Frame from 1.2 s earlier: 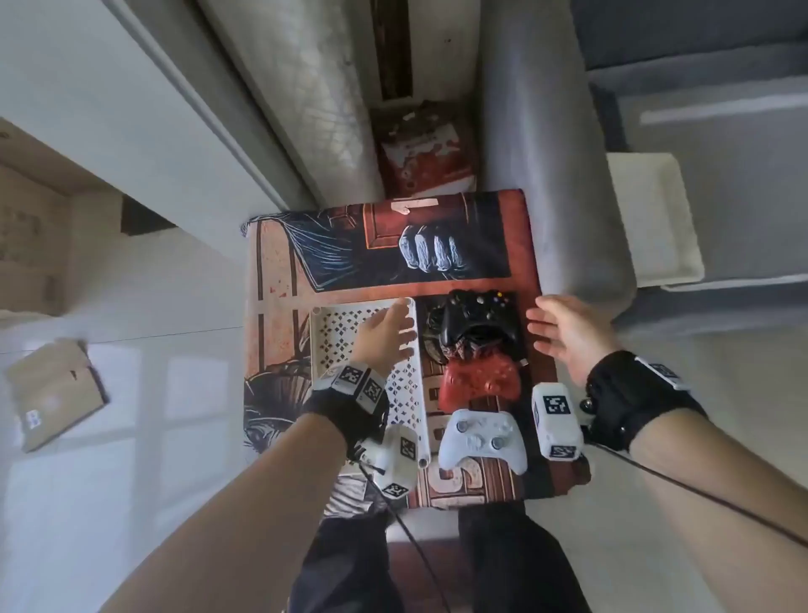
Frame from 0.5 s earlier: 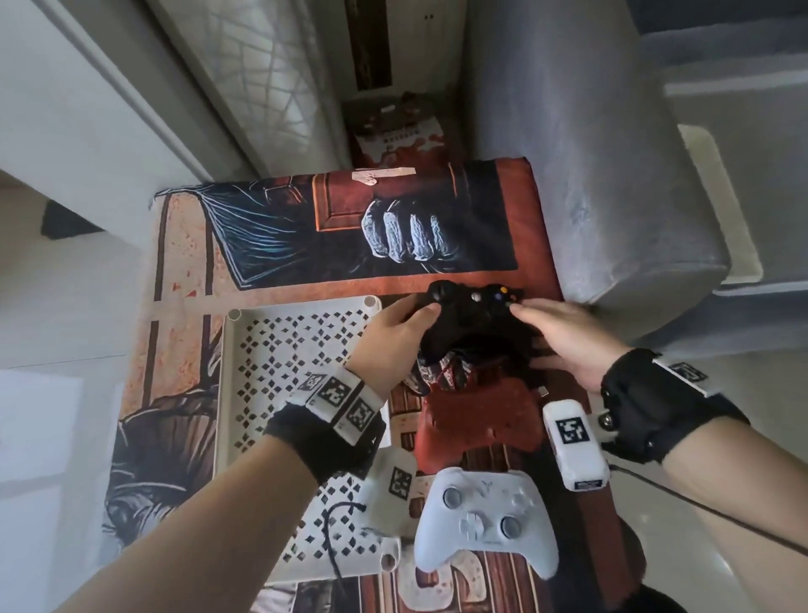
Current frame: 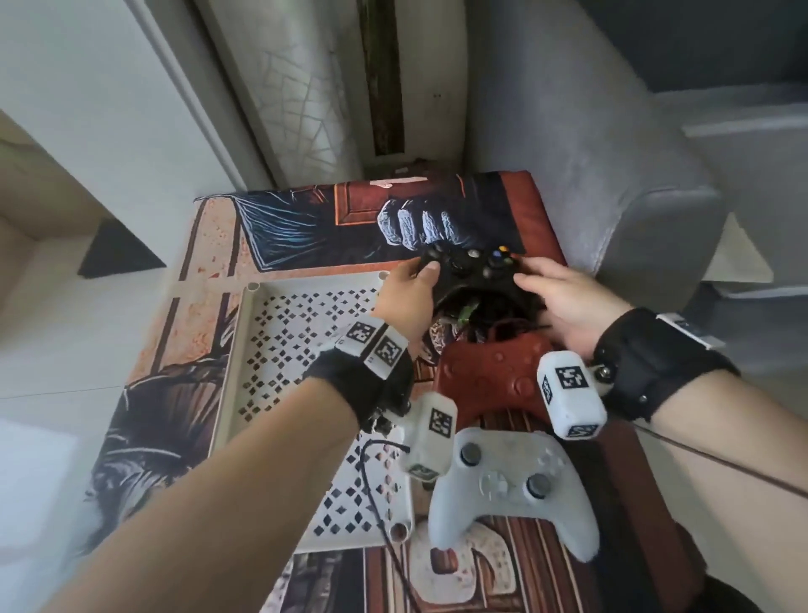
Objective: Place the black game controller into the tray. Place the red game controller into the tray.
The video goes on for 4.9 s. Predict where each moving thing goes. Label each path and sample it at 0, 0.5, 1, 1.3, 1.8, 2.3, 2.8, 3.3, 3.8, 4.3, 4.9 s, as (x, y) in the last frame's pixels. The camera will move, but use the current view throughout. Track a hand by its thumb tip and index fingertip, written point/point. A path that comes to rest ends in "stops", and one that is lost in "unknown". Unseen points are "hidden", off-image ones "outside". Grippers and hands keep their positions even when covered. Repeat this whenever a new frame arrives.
black game controller: (475, 276) (432, 204) (290, 278) (293, 282) (293, 312) (313, 303) (306, 310) (295, 314) stops
red game controller: (495, 375) (495, 375) (495, 375) (495, 375) (495, 375) (495, 375) (495, 375) (495, 375) (499, 369) (495, 360) (382, 344)
left hand: (441, 260)/(442, 262) (381, 219)/(377, 202) (256, 309)/(241, 288) (252, 314)/(246, 283) (244, 315)/(258, 286) (259, 315)/(268, 290) (247, 315)/(239, 285) (367, 335)/(353, 293) (471, 390)/(463, 356) (458, 374)/(460, 344) (329, 367)/(343, 329)
right hand: (513, 277)/(504, 260) (475, 208)/(467, 179) (324, 275)/(306, 246) (327, 281)/(324, 251) (328, 327)/(333, 302) (352, 318)/(345, 298) (365, 334)/(373, 297) (492, 306)/(492, 278) (533, 371)/(531, 348) (527, 360)/(522, 348) (429, 351)/(414, 342)

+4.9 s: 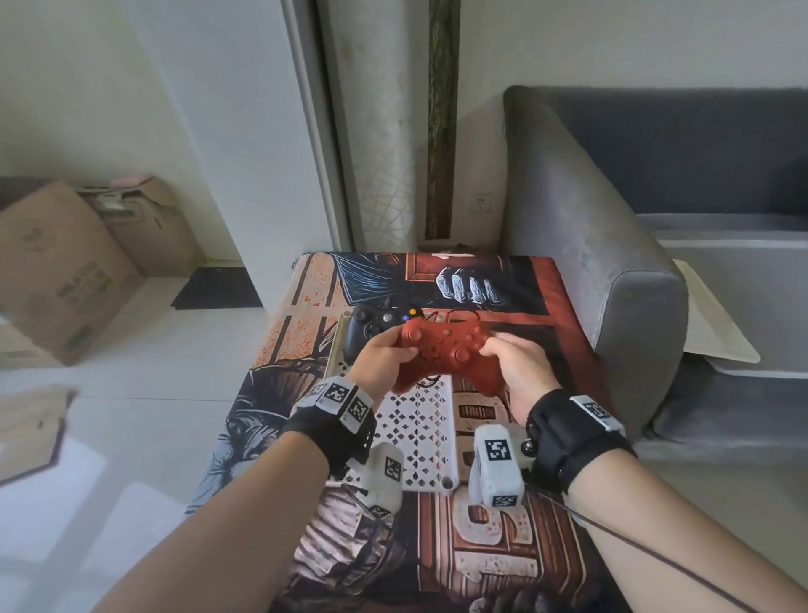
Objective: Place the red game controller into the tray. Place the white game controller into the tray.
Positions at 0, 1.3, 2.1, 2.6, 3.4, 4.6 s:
red game controller: (447, 349) (383, 367) (379, 373) stops
white game controller: (514, 467) (514, 467) (514, 467) (528, 454) (480, 415) (379, 414)
left hand: (413, 356)/(423, 334) (351, 377)/(357, 336) (444, 376)/(439, 340) (525, 449)/(501, 429) (445, 420)/(447, 407) (333, 415)/(342, 390)
right hand: (481, 352)/(470, 347) (410, 390)/(406, 361) (506, 380)/(512, 348) (575, 451)/(575, 426) (527, 439)/(518, 410) (413, 432)/(420, 402)

